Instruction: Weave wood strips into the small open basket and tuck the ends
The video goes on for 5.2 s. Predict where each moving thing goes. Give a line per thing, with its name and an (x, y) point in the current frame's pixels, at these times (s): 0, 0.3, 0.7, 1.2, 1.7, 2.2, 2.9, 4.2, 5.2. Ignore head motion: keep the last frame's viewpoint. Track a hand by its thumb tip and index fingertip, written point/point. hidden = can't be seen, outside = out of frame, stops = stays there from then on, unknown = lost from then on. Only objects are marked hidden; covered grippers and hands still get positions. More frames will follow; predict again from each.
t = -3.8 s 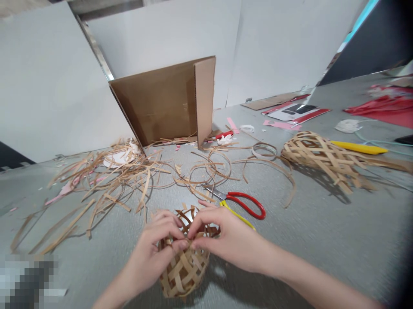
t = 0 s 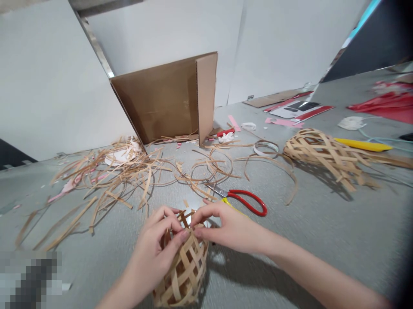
small woven wood-strip basket: (181, 262) (181, 260) (182, 259) (181, 257) (178, 258) (176, 258) (174, 257) (189, 271) (186, 272)
left hand: (184, 229)/(181, 244) (186, 229)/(183, 245) (186, 227)/(182, 242) (183, 225)/(184, 234) (187, 228)/(189, 233) (186, 228)/(183, 238) (179, 226)/(176, 236) (186, 232)/(187, 247) (191, 227)/(193, 243)
right hand: (194, 233)/(191, 235) (194, 237)/(192, 241) (190, 235)/(190, 239) (202, 228)/(193, 228) (194, 230)/(187, 233) (201, 235)/(199, 242) (205, 220)/(197, 220) (199, 236)/(194, 237) (192, 238)/(192, 234)

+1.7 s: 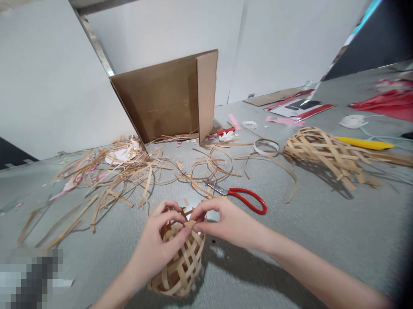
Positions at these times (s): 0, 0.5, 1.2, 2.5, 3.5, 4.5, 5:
small woven wood-strip basket: (179, 255) (176, 255) (174, 254) (189, 268) (187, 268) (187, 234) (190, 238)
left hand: (188, 225)/(189, 230) (186, 226)/(184, 236) (180, 223)/(176, 233) (186, 230)/(187, 244) (192, 224)/(194, 240) (178, 233)/(179, 213) (178, 233)/(184, 221)
right hand: (194, 228)/(187, 231) (201, 232)/(200, 239) (205, 217)/(197, 218) (199, 233)/(194, 234) (192, 236)/(193, 232) (202, 207)/(208, 213) (213, 225)/(204, 208)

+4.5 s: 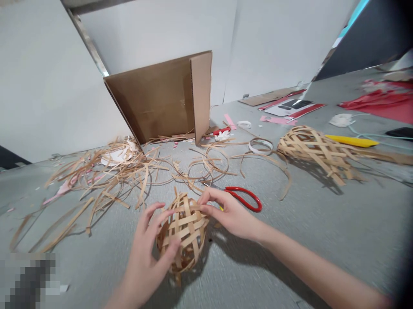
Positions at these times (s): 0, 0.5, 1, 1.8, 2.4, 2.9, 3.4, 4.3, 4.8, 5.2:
small woven wood-strip basket: (183, 233) (186, 237) (189, 237) (183, 224) (182, 222) (185, 234) (188, 239) (187, 239) (187, 237) (182, 242)
left hand: (175, 232)/(175, 212) (175, 233)/(180, 220) (180, 237)/(184, 219) (184, 243)/(185, 219) (178, 235)/(181, 219) (174, 234)/(177, 221) (191, 221)/(196, 210) (193, 225)/(202, 213) (198, 223)/(204, 212) (193, 220)/(196, 219)
right hand: (198, 206)/(204, 212) (209, 223)/(200, 207) (207, 220)/(197, 214) (199, 232)/(194, 216) (204, 220)/(199, 215) (206, 217)/(199, 201) (204, 225)/(197, 205) (204, 227)/(201, 210) (205, 227)/(206, 214) (204, 224)/(198, 210)

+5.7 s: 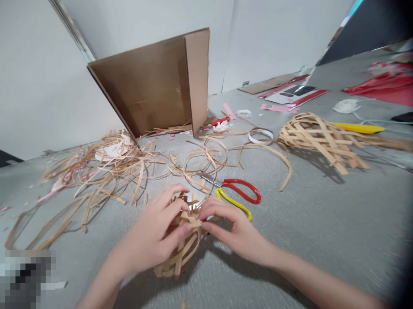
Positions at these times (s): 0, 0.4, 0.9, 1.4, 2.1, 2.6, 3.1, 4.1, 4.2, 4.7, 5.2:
small woven wood-strip basket: (179, 238) (181, 236) (182, 237) (183, 237) (186, 238) (186, 242) (188, 240) (184, 221) (185, 220) (187, 213) (188, 216)
left hand: (189, 223)/(190, 223) (191, 220)/(190, 227) (187, 217)/(188, 225) (186, 215)/(189, 222) (197, 218)/(196, 222) (193, 211)/(191, 222) (191, 205)/(188, 215) (178, 212)/(182, 207) (185, 229)/(186, 213) (189, 230)/(189, 209) (189, 233)/(197, 207)
right hand: (198, 223)/(198, 227) (197, 223)/(202, 229) (199, 225)/(201, 229) (200, 227)/(200, 231) (207, 221)/(197, 210) (196, 234)/(194, 222) (200, 218)/(205, 226) (201, 211)/(194, 198) (202, 208)/(195, 197) (205, 205)/(198, 209) (206, 209)/(205, 208)

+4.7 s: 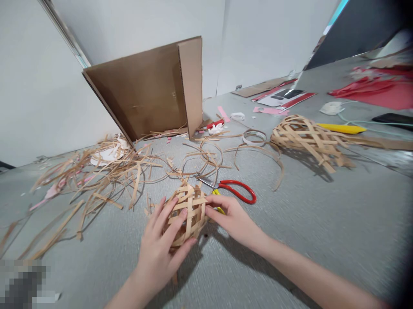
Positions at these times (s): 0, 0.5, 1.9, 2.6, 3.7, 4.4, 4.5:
small woven wood-strip basket: (185, 216) (185, 219) (187, 223) (184, 223) (182, 222) (180, 223) (179, 223)
left hand: (187, 234)/(187, 211) (187, 236)/(194, 210) (186, 235)/(200, 217) (184, 229)/(196, 214) (179, 225)/(193, 207) (181, 219)/(190, 212) (181, 220)/(189, 213)
right hand: (202, 207)/(195, 212) (203, 212)/(201, 210) (201, 210)/(199, 222) (199, 217)/(193, 217) (202, 218)/(203, 205) (196, 224)/(194, 204) (195, 225)/(193, 205)

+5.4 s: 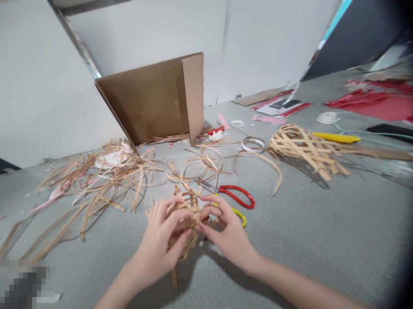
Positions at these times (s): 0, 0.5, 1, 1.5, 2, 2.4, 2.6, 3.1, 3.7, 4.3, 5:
small woven wood-strip basket: (182, 225) (183, 225) (183, 224) (187, 220) (187, 221) (191, 225) (192, 225) (194, 224) (193, 219) stops
left hand: (183, 227)/(193, 217) (184, 223)/(197, 211) (186, 228)/(190, 207) (186, 229)/(183, 203) (181, 228)/(185, 205) (194, 238)/(196, 214) (195, 239)/(200, 214) (196, 239)/(203, 217) (188, 229)/(185, 207) (188, 230)/(192, 213) (190, 230)/(192, 211)
right hand: (197, 223)/(198, 202) (197, 223)/(192, 204) (198, 216)/(191, 208) (201, 213)/(198, 212) (200, 212)/(202, 215) (198, 214)/(202, 217) (199, 215)/(201, 215) (203, 217)/(210, 220) (203, 207)/(201, 206) (205, 199)/(207, 207) (211, 200)/(213, 210)

